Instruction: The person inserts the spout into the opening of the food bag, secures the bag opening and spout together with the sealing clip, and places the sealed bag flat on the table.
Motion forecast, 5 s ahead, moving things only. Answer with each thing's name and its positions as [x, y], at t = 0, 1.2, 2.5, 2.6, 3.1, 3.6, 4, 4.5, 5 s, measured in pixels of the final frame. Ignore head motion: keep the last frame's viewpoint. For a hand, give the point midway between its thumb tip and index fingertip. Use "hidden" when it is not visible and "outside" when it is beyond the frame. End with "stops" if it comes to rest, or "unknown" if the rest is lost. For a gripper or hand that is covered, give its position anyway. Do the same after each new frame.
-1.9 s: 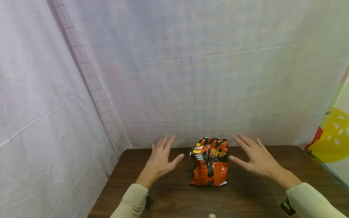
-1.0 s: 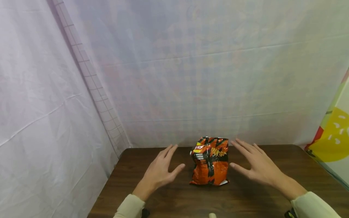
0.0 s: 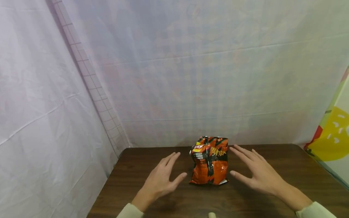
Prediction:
left hand: [188, 161] [190, 168] [195, 181] [195, 183] [199, 189] [203, 196] [204, 201] [205, 211] [205, 214]
right hand: [234, 159] [232, 168] [231, 179] [231, 180] [232, 185] [230, 192] [228, 199] [229, 207] [230, 216]

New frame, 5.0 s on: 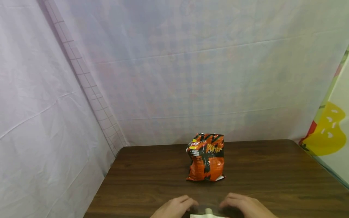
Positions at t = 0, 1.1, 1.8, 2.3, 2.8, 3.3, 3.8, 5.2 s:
cream plastic spout with cap: [209, 212] [209, 212] [208, 207] [208, 206] [208, 206] [208, 206] [207, 205] [204, 200]
white hinged sealing clip: [209, 216] [209, 216] [210, 213] [214, 211] [214, 209] [214, 210] [213, 209] [210, 206]
left hand: [202, 210] [201, 215] [207, 203] [214, 204] [214, 204] [215, 204] [215, 202] [211, 199]
right hand: [226, 212] [229, 217] [228, 209] [227, 208] [227, 206] [226, 207] [223, 206] [227, 208]

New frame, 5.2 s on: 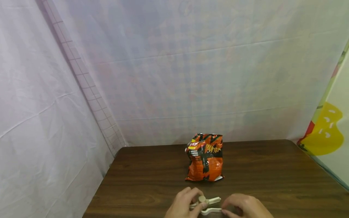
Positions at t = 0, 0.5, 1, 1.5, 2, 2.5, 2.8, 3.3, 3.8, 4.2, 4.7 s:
cream plastic spout with cap: [203, 200] [201, 198] [203, 200] [204, 202] [203, 198] [202, 198] [201, 197] [200, 194] [199, 192] [196, 187] [196, 185]
left hand: [210, 199] [208, 197] [210, 199] [210, 200] [209, 198] [208, 196] [208, 194] [206, 190] [205, 187] [202, 183] [201, 180]
right hand: [226, 208] [224, 216] [222, 216] [223, 217] outside outside outside outside [223, 210] [223, 203] [223, 191]

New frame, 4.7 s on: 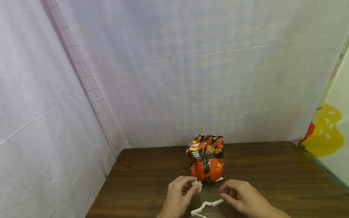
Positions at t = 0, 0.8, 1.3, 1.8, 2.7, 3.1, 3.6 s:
cream plastic spout with cap: [197, 185] [194, 176] [193, 173] [190, 168] [188, 168] stops
left hand: [203, 181] [199, 171] [197, 167] [194, 163] [192, 162] stops
right hand: [224, 192] [224, 174] [224, 163] [221, 153] [217, 142] [217, 137] [215, 136]

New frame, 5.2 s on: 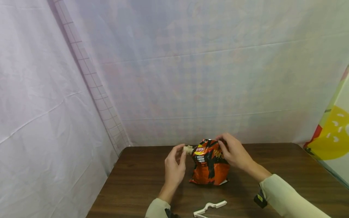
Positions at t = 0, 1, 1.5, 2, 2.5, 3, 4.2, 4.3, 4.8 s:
left hand: [190, 147] [196, 148] [196, 148] [196, 147] [197, 147] [196, 146] [196, 147] [195, 147] [191, 155]
right hand: [220, 140] [220, 140] [219, 141] [210, 141] [202, 144] [203, 149] stops

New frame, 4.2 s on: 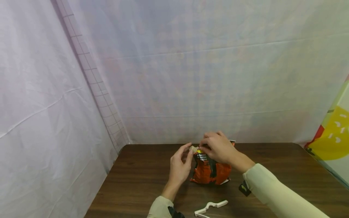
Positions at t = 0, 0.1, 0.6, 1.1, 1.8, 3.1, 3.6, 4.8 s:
white hinged sealing clip: [209, 204] [209, 204] [209, 204] [209, 204] [209, 204] [206, 208] [200, 203] [183, 179]
left hand: [197, 146] [196, 146] [192, 154] [195, 174] [204, 203] [199, 205] [193, 201] [177, 184]

